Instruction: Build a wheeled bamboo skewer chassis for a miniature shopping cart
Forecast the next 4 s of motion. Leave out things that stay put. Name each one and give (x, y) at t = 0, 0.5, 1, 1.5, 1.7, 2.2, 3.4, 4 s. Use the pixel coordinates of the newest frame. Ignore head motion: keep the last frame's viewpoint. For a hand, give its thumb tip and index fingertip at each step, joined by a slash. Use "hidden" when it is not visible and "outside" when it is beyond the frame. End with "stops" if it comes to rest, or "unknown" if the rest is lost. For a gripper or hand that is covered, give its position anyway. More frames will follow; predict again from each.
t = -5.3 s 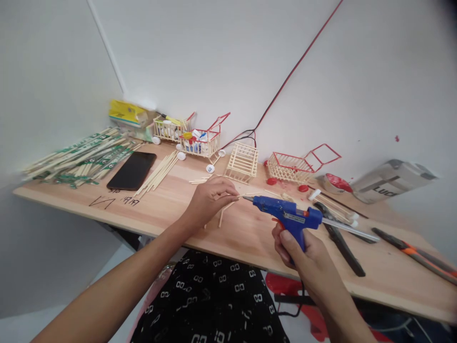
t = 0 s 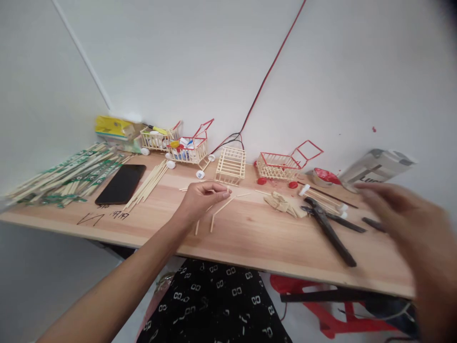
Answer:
bent bamboo stick: (197, 226) (197, 226) (197, 226) (201, 210) (202, 211) (199, 212) (201, 216) (201, 216)
left hand: (230, 195)/(228, 194) (234, 197)/(231, 196) (217, 197)/(216, 198) (214, 197)/(215, 200) (219, 195)/(217, 198) (215, 194)/(214, 194) (218, 198)/(216, 199) (217, 199)/(215, 199)

